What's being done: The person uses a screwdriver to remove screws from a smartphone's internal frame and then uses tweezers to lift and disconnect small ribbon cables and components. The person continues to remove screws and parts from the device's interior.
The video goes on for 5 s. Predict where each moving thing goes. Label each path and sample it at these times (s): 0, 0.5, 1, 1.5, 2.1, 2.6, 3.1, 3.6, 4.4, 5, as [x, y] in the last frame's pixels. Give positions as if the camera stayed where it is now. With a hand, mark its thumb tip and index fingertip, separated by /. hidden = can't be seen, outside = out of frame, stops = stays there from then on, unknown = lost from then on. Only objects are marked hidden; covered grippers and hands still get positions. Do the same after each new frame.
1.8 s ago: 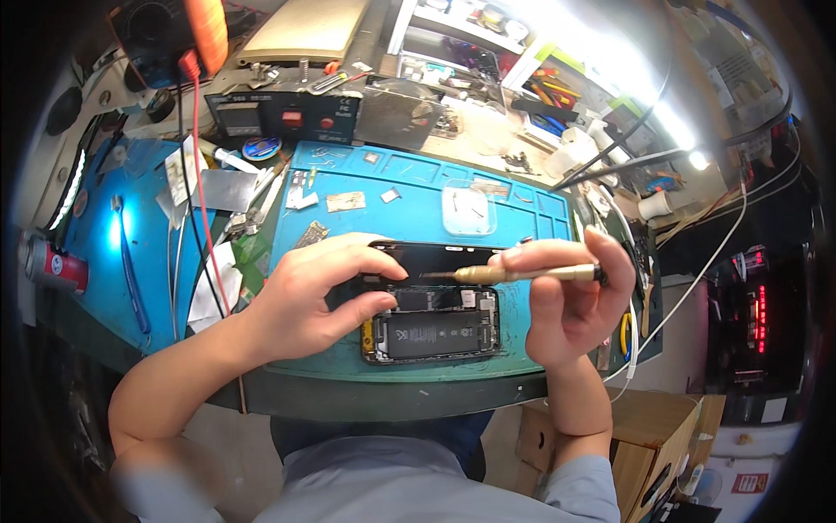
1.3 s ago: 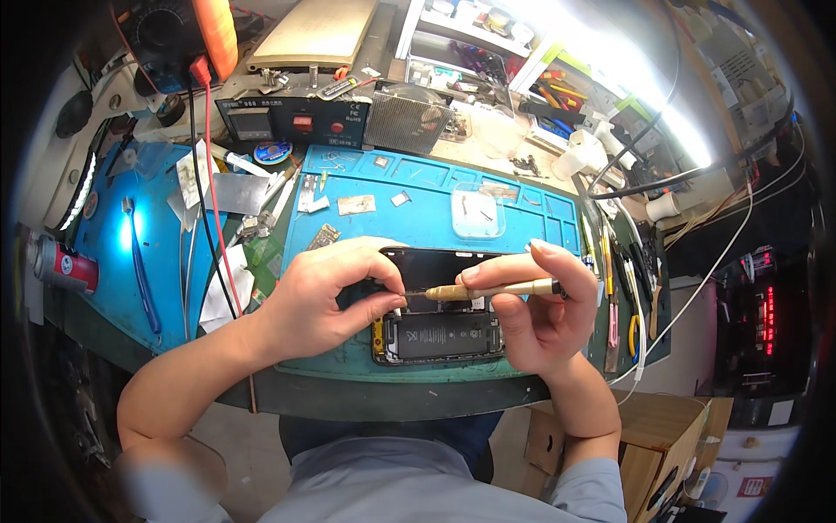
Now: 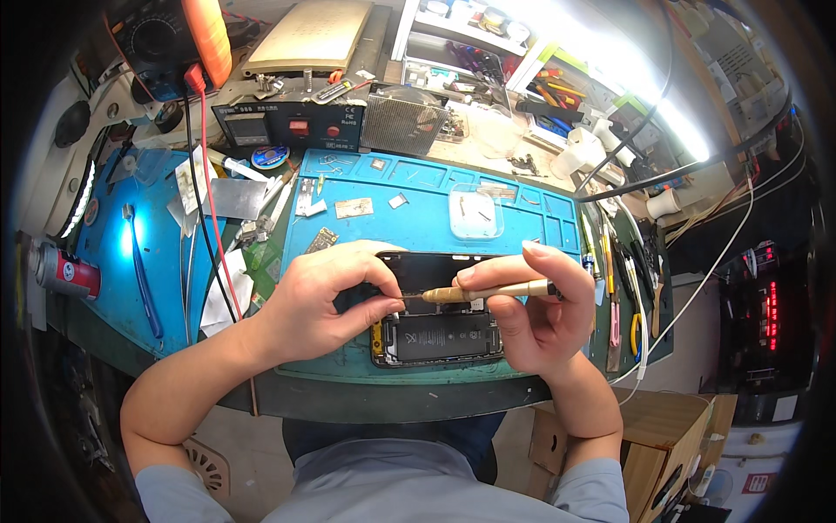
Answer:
gold precision screwdriver: [478, 292] [478, 295] [475, 299] [496, 291] [442, 304] [436, 303] [434, 308] [420, 304] [425, 297] [608, 250]
opened smartphone's black screen panel: [439, 271] [437, 272] [437, 271] [444, 267] [428, 267] [423, 265] [424, 265] [418, 264] [418, 262] [451, 271]
left hand: [396, 309]/[391, 296] [395, 309]/[389, 296] [393, 309]/[388, 296] [384, 297]/[399, 286] [381, 281]/[420, 236] [383, 279]/[420, 236] [383, 279]/[420, 236] [383, 276]/[421, 232] [381, 274]/[421, 231] [368, 290]/[403, 249]
right hand: [489, 308]/[523, 237] [486, 308]/[518, 243] [482, 308]/[513, 255] [500, 300]/[542, 247] [446, 310]/[461, 247] [440, 307]/[450, 245] [439, 313]/[435, 260] [433, 309]/[412, 256] [425, 309]/[404, 254] [595, 260]/[599, 198]

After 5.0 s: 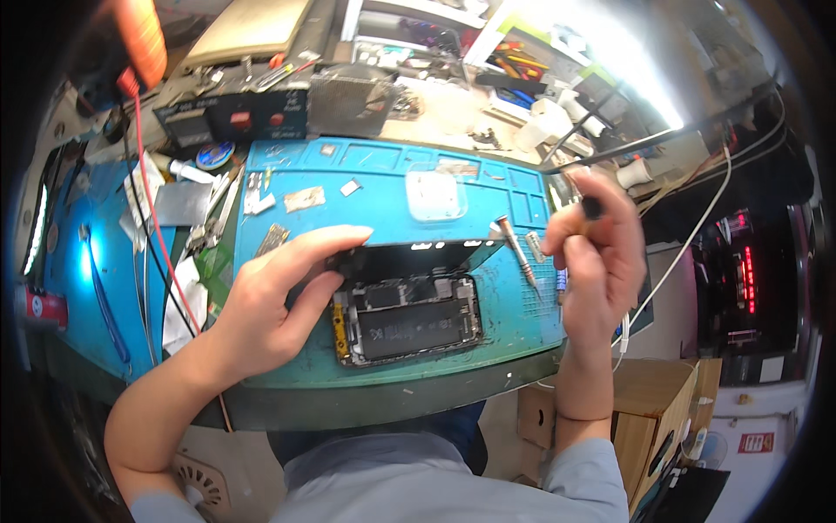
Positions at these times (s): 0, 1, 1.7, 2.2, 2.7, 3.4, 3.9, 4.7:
gold precision screwdriver: [584, 225] hidden [468, 166] [541, 234] [533, 323] [439, 343] [438, 345] [445, 347]
small dark metal bracket: [440, 204] [451, 192] [452, 171] [506, 227] [469, 253] [410, 293] stops
left hand: [327, 287]/[359, 240] [340, 294]/[368, 268] [337, 287]/[365, 264] [340, 292]/[366, 264] [338, 279]/[361, 249] stops
right hand: [570, 237]/[571, 170] [450, 195]/[459, 186] [450, 184]/[459, 178] [514, 236]/[510, 228] [516, 307]/[508, 289] [444, 323]/[421, 303] [439, 322]/[418, 303] [433, 321]/[412, 298]

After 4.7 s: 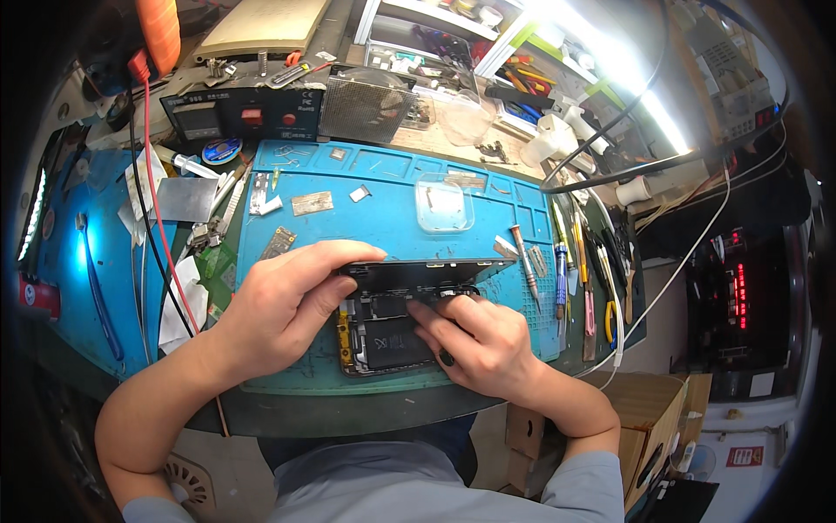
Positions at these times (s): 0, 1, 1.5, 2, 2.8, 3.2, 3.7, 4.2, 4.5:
gold precision screwdriver: [447, 357] [523, 207] [511, 219] [509, 220] [479, 301] [467, 296] [463, 297] [461, 302] [457, 313]
left hand: [345, 285]/[372, 257] [338, 300]/[371, 275] [340, 300]/[374, 281] [340, 301]/[372, 279] [367, 326]/[374, 293] [367, 324]/[368, 299] unknown
right hand: [434, 330]/[416, 307] [522, 212]/[562, 168] [505, 228]/[531, 197] [505, 226]/[529, 189] [465, 317]/[547, 258] [458, 307]/[525, 242] [450, 311]/[519, 244] [448, 315]/[516, 256] [442, 326]/[510, 276]

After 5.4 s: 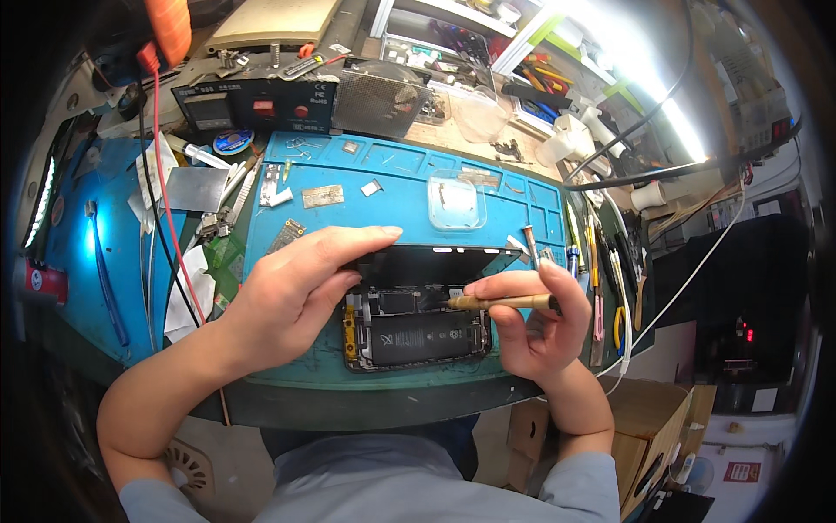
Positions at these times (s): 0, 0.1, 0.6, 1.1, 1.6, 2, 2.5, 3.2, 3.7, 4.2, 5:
gold precision screwdriver: [496, 302] [488, 303] [480, 295] [475, 292] [462, 293] [460, 286] [458, 285] [464, 283] [531, 205] [527, 199] [477, 301]
left hand: [345, 281]/[386, 240] [342, 280]/[383, 239] [343, 279]/[383, 233] [345, 277]/[385, 233] [344, 276]/[386, 233] [345, 277]/[387, 234] [343, 274]/[381, 233] [339, 278]/[379, 237] [337, 290]/[382, 264] [339, 295]/[384, 272] [371, 323]/[373, 293]
right hand: [483, 309]/[526, 261] [471, 308]/[508, 263] [466, 299]/[491, 251] [462, 297]/[484, 248] [459, 299]/[456, 250] [448, 308]/[448, 237] [448, 298]/[448, 233] [466, 290]/[463, 223] [537, 211]/[562, 176] [534, 205]/[561, 168] [473, 317]/[548, 245]

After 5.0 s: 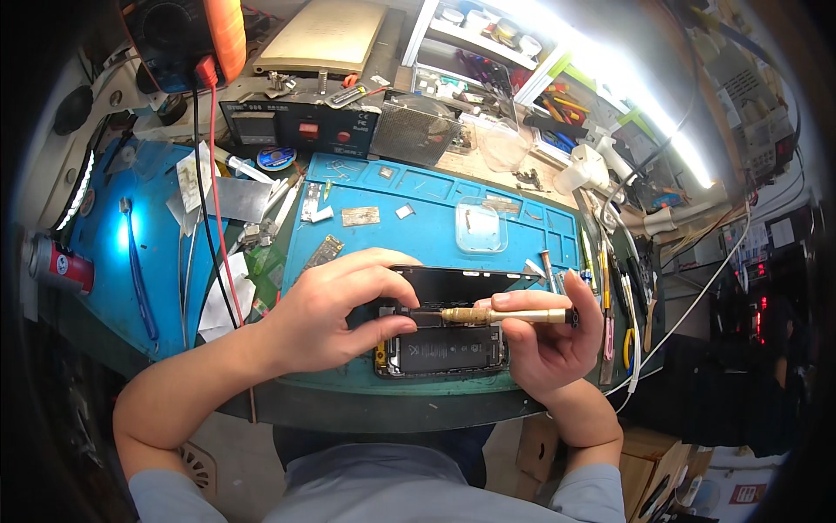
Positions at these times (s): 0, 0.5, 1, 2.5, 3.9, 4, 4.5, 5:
gold precision screwdriver: [499, 315] [493, 315] [493, 319] [505, 322] [484, 321] [484, 320] [484, 321] [497, 297]
right hand: [495, 330]/[563, 267] [489, 330]/[556, 267] [484, 332]/[551, 275] [498, 324]/[513, 290] [480, 339]/[476, 293] [476, 338]/[474, 288] [478, 334]/[472, 286] [488, 307]/[500, 252]

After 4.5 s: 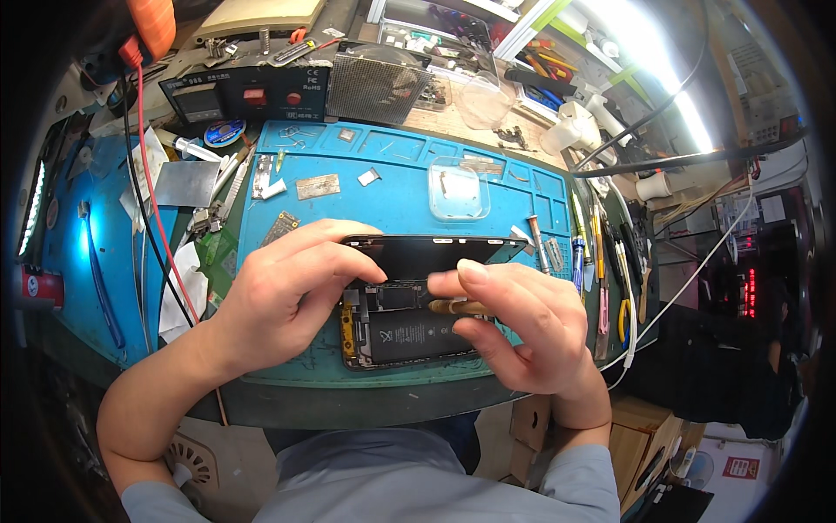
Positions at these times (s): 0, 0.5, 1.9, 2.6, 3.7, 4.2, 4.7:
gold precision screwdriver: [461, 307] [477, 277] [558, 264] [553, 276] stops
left hand: [336, 277]/[367, 275] [336, 276]/[366, 274] [334, 269]/[373, 215] [327, 260]/[358, 202] stops
right hand: [458, 317]/[446, 264] [469, 285]/[480, 221] [557, 269]/[578, 224] [481, 329]/[488, 320] [490, 319]/[499, 314] [492, 313]/[493, 306] [490, 313]/[488, 295]

